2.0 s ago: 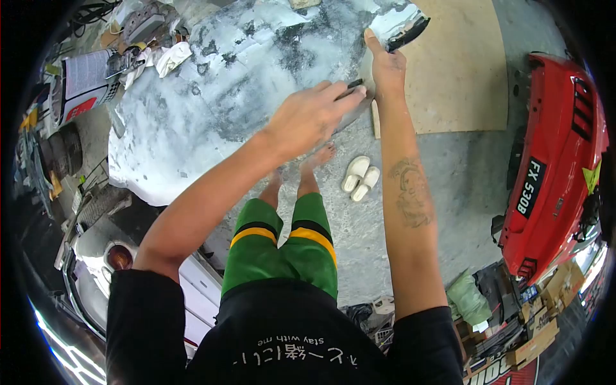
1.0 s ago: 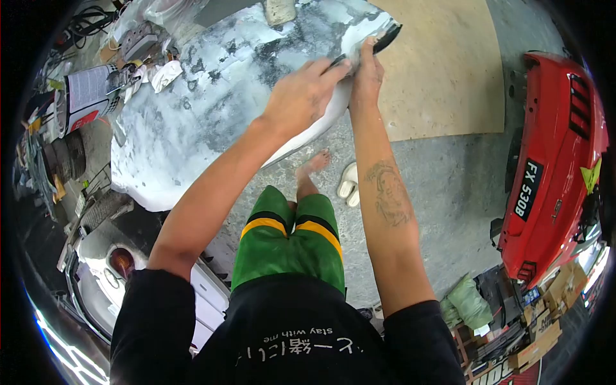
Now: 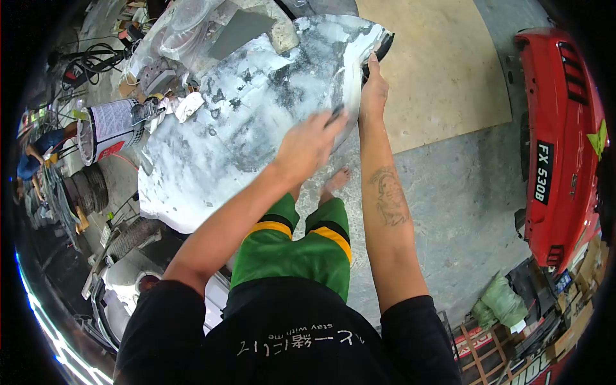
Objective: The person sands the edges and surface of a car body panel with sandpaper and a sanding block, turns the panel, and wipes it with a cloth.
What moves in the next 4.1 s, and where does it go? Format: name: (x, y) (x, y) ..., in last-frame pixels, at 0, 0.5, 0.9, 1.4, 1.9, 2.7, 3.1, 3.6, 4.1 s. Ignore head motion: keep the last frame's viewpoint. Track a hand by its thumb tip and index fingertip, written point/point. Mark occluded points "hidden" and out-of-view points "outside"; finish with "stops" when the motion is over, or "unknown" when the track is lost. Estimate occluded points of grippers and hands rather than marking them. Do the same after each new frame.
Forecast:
grey and white mottled car body panel: (255, 125) (256, 125) (257, 121) (254, 125) (247, 126) (247, 130) (237, 136) (233, 141) (249, 126)
long narrow sanding block: (327, 123) (337, 56) (329, 112) (310, 146) (311, 135) (279, 176) (277, 114) (312, 144) (271, 175)
left hand: (331, 131)/(347, 113) (348, 60)/(355, 45) (330, 130)/(351, 107) (315, 161)/(331, 140) (312, 147)/(331, 129) (282, 184)/(301, 162) (273, 123)/(274, 99) (300, 165)/(321, 144) (273, 185)/(288, 174)
right hand: (374, 53)/(357, 62) (374, 56)/(357, 67) (375, 55)/(356, 69) (376, 55)/(356, 71) (374, 53)/(357, 68) (377, 53)/(357, 70) (368, 57)/(359, 72) (329, 80)/(345, 82) (330, 78)/(345, 80)

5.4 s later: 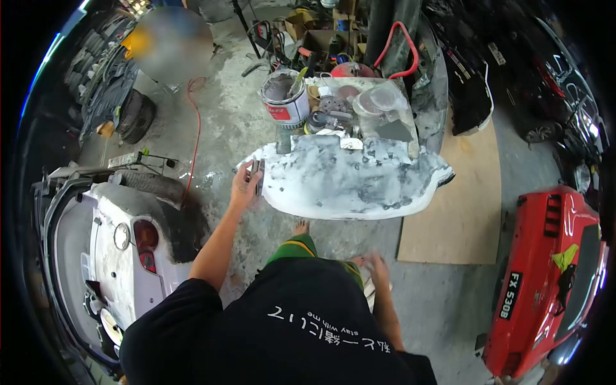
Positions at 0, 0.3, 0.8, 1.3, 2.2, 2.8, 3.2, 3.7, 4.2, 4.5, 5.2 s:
grey and white mottled car body panel: (345, 180) (335, 179) (375, 209) (392, 253) (325, 264) (311, 313) (350, 338) (375, 359) (330, 326) (296, 306) (230, 223)
long narrow sanding block: (255, 176) (244, 171) (289, 148) (295, 149) (290, 154) (290, 154) (290, 154) (290, 154) (290, 154) (290, 154) hidden
left hand: (260, 172)/(253, 160) (240, 161)/(236, 151) (284, 142)/(284, 130) (303, 156)/(303, 131) (272, 286)/(270, 276) (267, 300)/(283, 278) (343, 333)/(351, 310) (323, 315)/(328, 296) (215, 278)/(213, 267) (178, 267)/(178, 270) (164, 299)/(175, 306)
right hand: (372, 254)/(369, 252) (353, 215)/(354, 211) (408, 270)/(411, 264) (414, 302)/(414, 294) (366, 225)/(372, 236) (384, 321)/(384, 312) (387, 348)/(386, 343) (388, 364)/(387, 358) (358, 342)/(361, 332) (334, 325)/(335, 317) (294, 245)/(294, 234)

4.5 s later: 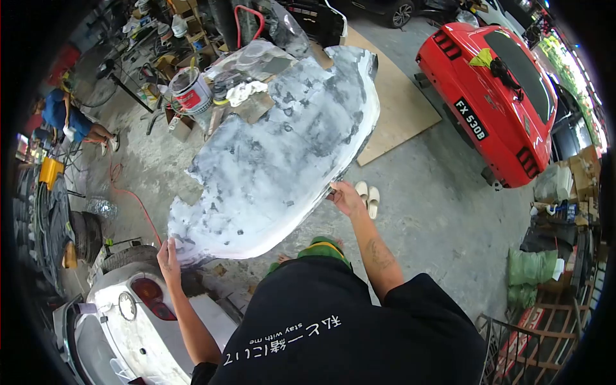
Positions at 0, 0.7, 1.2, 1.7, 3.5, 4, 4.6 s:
grey and white mottled car body panel: (279, 164) (194, 149) (134, 257) (109, 260) hidden hidden (78, 226)
left hand: (171, 237)/(174, 248) (181, 299)/(197, 304) (210, 347)/(217, 341) (151, 316)/(163, 318) unknown
right hand: (332, 181)/(327, 177) (249, 144)/(244, 138) (139, 204)/(139, 211) (116, 223)/(117, 227) unknown

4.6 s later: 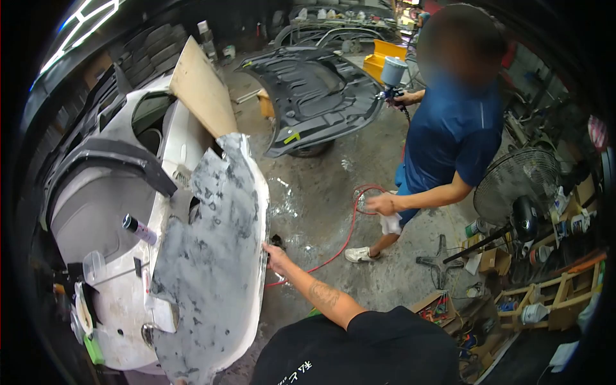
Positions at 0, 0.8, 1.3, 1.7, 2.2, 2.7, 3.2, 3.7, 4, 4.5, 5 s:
grey and white mottled car body panel: (212, 265) (209, 283) (212, 280) (212, 280) (220, 283) (211, 321) (217, 300) (218, 290) (220, 291) (220, 288) (203, 288)
left hand: (179, 377)/(180, 374) (179, 379)/outside (178, 383)/outside (181, 380)/outside (197, 368)/(206, 368) (190, 373)/(197, 369) outside outside outside outside outside
right hand: (261, 239)/(255, 243) (262, 243)/(255, 246) (262, 242)/(254, 246) (262, 241)/(256, 244) (275, 236)/(270, 237) (215, 273)/(218, 268) (186, 278)/(190, 275) (243, 238)/(236, 241) (244, 239)/(239, 242) (243, 237)/(239, 239) (199, 255)/(206, 248)

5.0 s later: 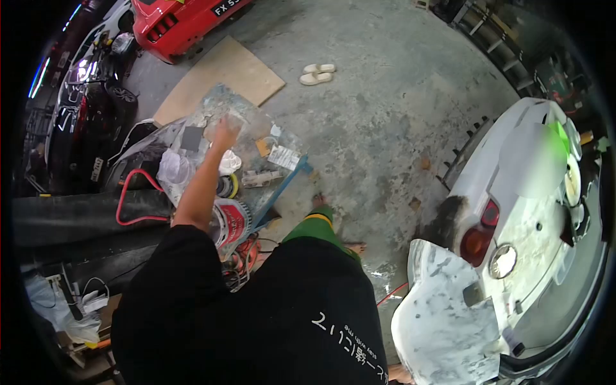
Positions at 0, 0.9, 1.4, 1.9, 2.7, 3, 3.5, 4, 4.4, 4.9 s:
grey and white mottled car body panel: (445, 322) (445, 53) outside (238, 47) (239, 101) (249, 114) (252, 130) (247, 131) stops
small printed sandpaper piece: (284, 157) (284, 157) (284, 157) (279, 157) (311, 145) (310, 158) (270, 119) (242, 55) (233, 53) (241, 62)
left hand: (237, 127)/(224, 114) (263, 138)/(257, 138) (255, 158)/(253, 163) (286, 150)/(270, 160) (303, 139)/(309, 145) (304, 152)/(309, 156) (264, 119)/(262, 127) (238, 58)/(224, 61) (229, 50)/(228, 56) (231, 61)/(232, 62)
right hand: (441, 372)/(440, 364) (504, 61)/(504, 66) outside (240, 0)/(240, 9) (226, 53)/(232, 60) (238, 67)/(240, 74) (253, 80)/(260, 84) (237, 51)/(239, 58) (230, 44)/(230, 48) (239, 56)/(242, 61)

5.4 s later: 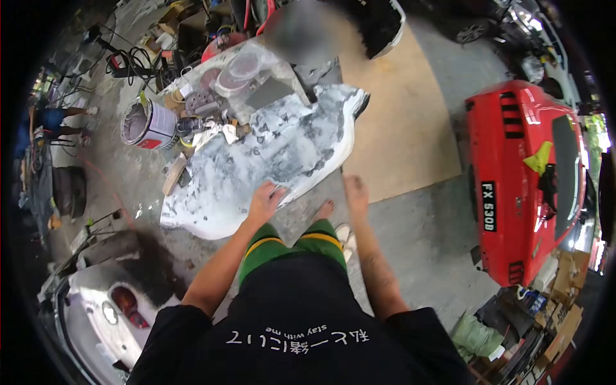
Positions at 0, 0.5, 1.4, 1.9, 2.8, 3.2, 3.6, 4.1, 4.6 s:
grey and white mottled car body panel: (265, 164) (271, 166) (277, 168) (278, 164) (279, 165) (277, 165) (280, 164) stops
small printed sandpaper piece: (280, 190) (328, 144) (341, 151) (341, 152) (336, 149) (342, 149) (347, 143) stops
left hand: (284, 188)/(274, 193) (329, 147)/(325, 149) (344, 158)/(347, 152) (345, 157)/(347, 154) (334, 161)/(337, 155) (342, 160)/(347, 152) (346, 157)/(349, 150) (350, 159)/(347, 145) (345, 157)/(347, 150)
right hand: (345, 173)/(343, 172) (346, 119)/(345, 127) (337, 120)/(347, 130) (339, 118)/(345, 127) (344, 112)/(344, 118) (345, 108)/(345, 117) (346, 109)/(346, 120) (346, 110)/(346, 119) (354, 103)/(347, 110)

